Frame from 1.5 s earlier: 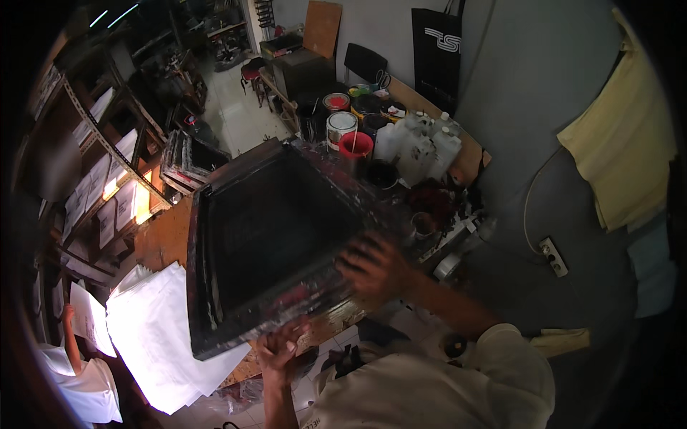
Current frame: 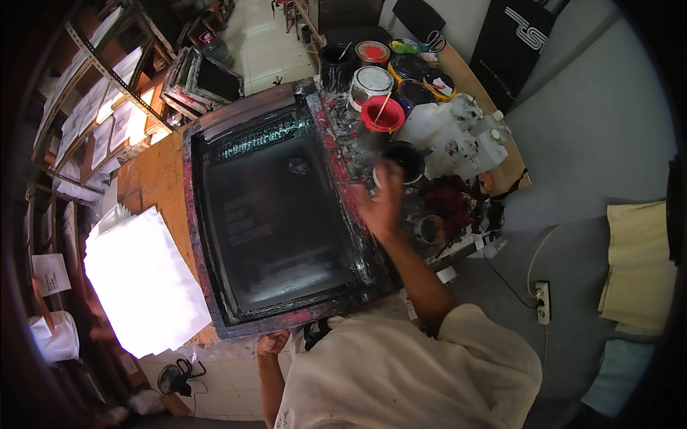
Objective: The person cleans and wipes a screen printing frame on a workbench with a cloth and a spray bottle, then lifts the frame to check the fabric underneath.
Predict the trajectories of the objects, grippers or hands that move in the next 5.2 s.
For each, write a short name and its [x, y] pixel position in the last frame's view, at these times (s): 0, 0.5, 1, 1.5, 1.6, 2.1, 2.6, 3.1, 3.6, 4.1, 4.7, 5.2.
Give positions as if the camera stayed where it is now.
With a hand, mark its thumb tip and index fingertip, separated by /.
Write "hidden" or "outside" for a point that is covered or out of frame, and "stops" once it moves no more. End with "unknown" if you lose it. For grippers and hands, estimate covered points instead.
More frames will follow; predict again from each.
open can of black ink: [401, 164] [401, 164] [401, 164] [401, 164] [401, 164] [401, 164] [396, 168] [308, 121] [269, 111] [268, 108] [273, 105] [273, 103]
ink-covered spatula: hidden [421, 149] [416, 154] [406, 163] [410, 164] [429, 160] hidden hidden hidden hidden hidden hidden
left hand: [281, 330]/[283, 312] [279, 328]/[286, 308] [280, 333]/[284, 311] [277, 333]/[286, 315] [276, 333]/[286, 316] [278, 332]/[285, 315] [274, 329]/[291, 312] [270, 335]/[286, 308] [281, 331]/[285, 309] [289, 331]/[289, 310] [296, 332]/[290, 310] [292, 327]/[292, 311]
right hand: [358, 184]/[374, 160] [413, 147]/[417, 146] [411, 157]/[414, 152] [410, 161]/[412, 156] [412, 161]/[414, 157] [428, 165]/[438, 154] [385, 182]/[414, 153] [315, 149]/[322, 86] [282, 126]/[264, 89] [283, 120]/[261, 87] [289, 117]/[266, 84] [289, 114]/[268, 81]

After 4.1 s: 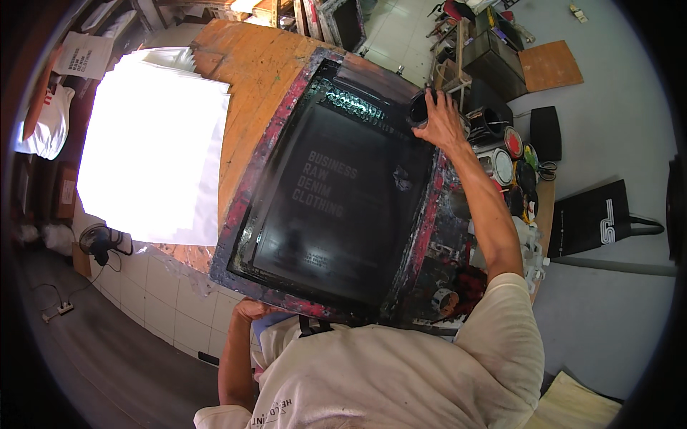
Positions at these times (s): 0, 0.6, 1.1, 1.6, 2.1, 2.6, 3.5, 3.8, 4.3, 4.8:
open can of black ink: [422, 112] [427, 113] [430, 111] [433, 141] [470, 165] [471, 237] [481, 248] stops
ink-smudged plastic solvent jug: [528, 257] [528, 257] [528, 257] [528, 257] [528, 257] [528, 257] [494, 273] [436, 204] [423, 150] [436, 148]
left hand: [275, 305]/[285, 284] [276, 307]/[283, 282] [275, 299]/[284, 284] [273, 302]/[285, 284] [267, 301]/[287, 283] [263, 291]/[274, 282] [276, 298]/[289, 287] [277, 294]/[293, 288] [280, 301]/[294, 292] [282, 303]/[297, 292]
right hand: [418, 128]/[429, 88] [424, 131]/[434, 90] [426, 129]/[437, 89] [434, 119]/[454, 113] [460, 175]/[513, 172] [461, 242]/[497, 248] [505, 277]/[537, 270] [439, 178]/[457, 164] [403, 128]/[410, 108] [418, 132]/[423, 113]

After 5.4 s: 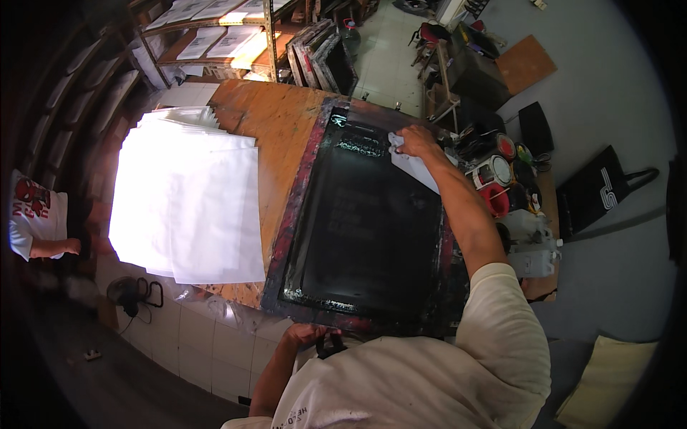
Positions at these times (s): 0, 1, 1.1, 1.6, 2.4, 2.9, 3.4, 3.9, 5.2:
ink-smudged plastic solvent jug: [416, 163] [451, 196] [461, 196] [537, 270] [531, 259] stops
white plastic solvent jug: [537, 225] [537, 225] [537, 225] [537, 225] [537, 226] [496, 142] [461, 156] [443, 144] [494, 228]
left hand: [326, 319]/[337, 317] [318, 318]/[325, 319] [320, 319]/[328, 316] [316, 319]/[322, 311] [306, 320]/[324, 314] [314, 312]/[329, 308] [321, 319]/[333, 310] [320, 322]/[334, 313] [317, 321]/[330, 309]
right hand: [400, 152]/[400, 135] [447, 180]/[463, 157] [464, 192]/[486, 170] [537, 269]/[558, 278] [539, 233]/[557, 223] [492, 154]/[512, 137] [428, 157]/[430, 143] [409, 144]/[409, 134] [481, 218]/[499, 192]

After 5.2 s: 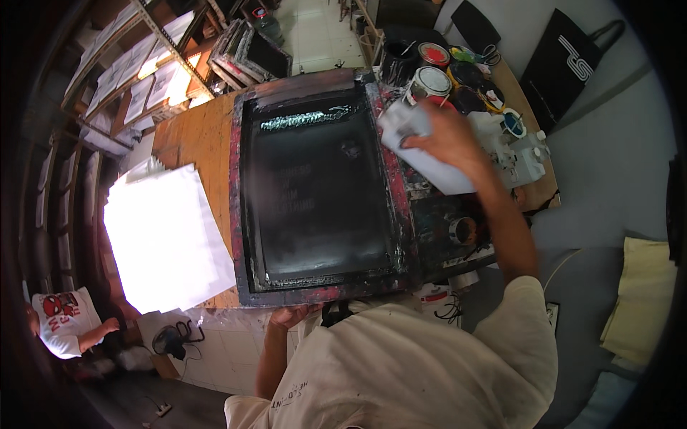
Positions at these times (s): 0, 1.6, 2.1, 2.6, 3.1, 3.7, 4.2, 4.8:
screen printing frame: [320, 193] [317, 193] [325, 195] [328, 189] [328, 191] [346, 182] [320, 202] [321, 194]
white plastic solvent jug: [429, 148] [418, 139] [412, 157] [551, 104] [511, 125] stops
right hand: [414, 143]/[428, 105] [378, 149]/[379, 128] [377, 156]/[386, 134] [558, 106]/[583, 109] [509, 129]/[524, 126] [241, 111]/[243, 90] [211, 107]/[219, 101] [362, 147]/[360, 142]

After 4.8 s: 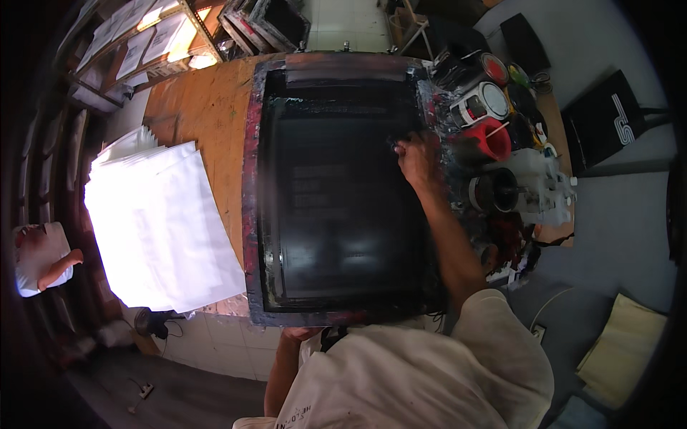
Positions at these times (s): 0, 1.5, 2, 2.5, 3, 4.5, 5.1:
screen printing frame: [341, 193] [349, 192] [346, 195] [351, 198] [352, 188] [349, 205] [353, 198]
ink-smudged plastic solvent jug: [542, 204] [542, 204] [542, 204] [542, 204] [542, 204] [456, 270] [544, 213]
small ink-stained cloth wad: [397, 145] [295, 136] [336, 213] [394, 169] [397, 200] stops
right hand: [399, 151]/[398, 144] [300, 147]/[291, 145] [349, 213]/[339, 212] [397, 180]/[390, 171] [522, 196]/[551, 209] [440, 260]/[449, 223] [541, 216]/[565, 219]

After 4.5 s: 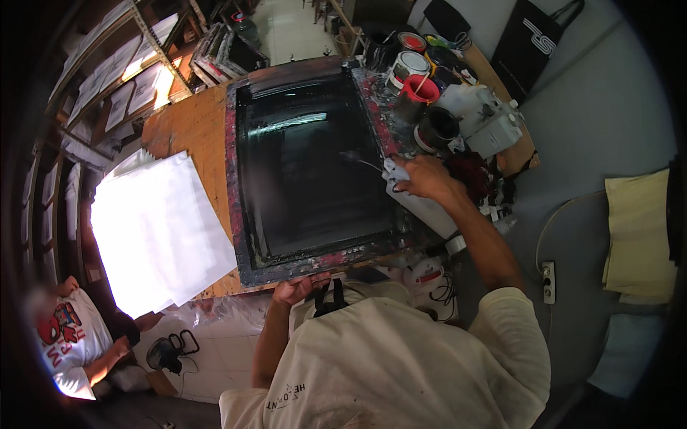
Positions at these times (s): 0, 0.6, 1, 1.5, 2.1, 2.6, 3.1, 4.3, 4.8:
ink-smudged plastic solvent jug: [419, 198] [489, 133] stops
small ink-stained cloth wad: [350, 157] [350, 157] [350, 157] [346, 117] [283, 136] [294, 117] [364, 166] [378, 215] [328, 192]
left hand: [305, 275]/[319, 260] [297, 278]/[314, 263] [297, 274]/[316, 262] [296, 285]/[310, 271] [300, 282]/[312, 268] [299, 294]/[309, 285] [295, 273]/[317, 266] [307, 273]/[327, 264] [299, 278]/[325, 264]
right hand: [399, 191]/[397, 159] [486, 135]/[515, 133] [453, 145]/[464, 136] [348, 123]/[346, 120] [289, 132]/[292, 132] [297, 120]/[297, 116] [371, 179]/[360, 172] [364, 220]/[361, 214] [324, 200]/[322, 196]

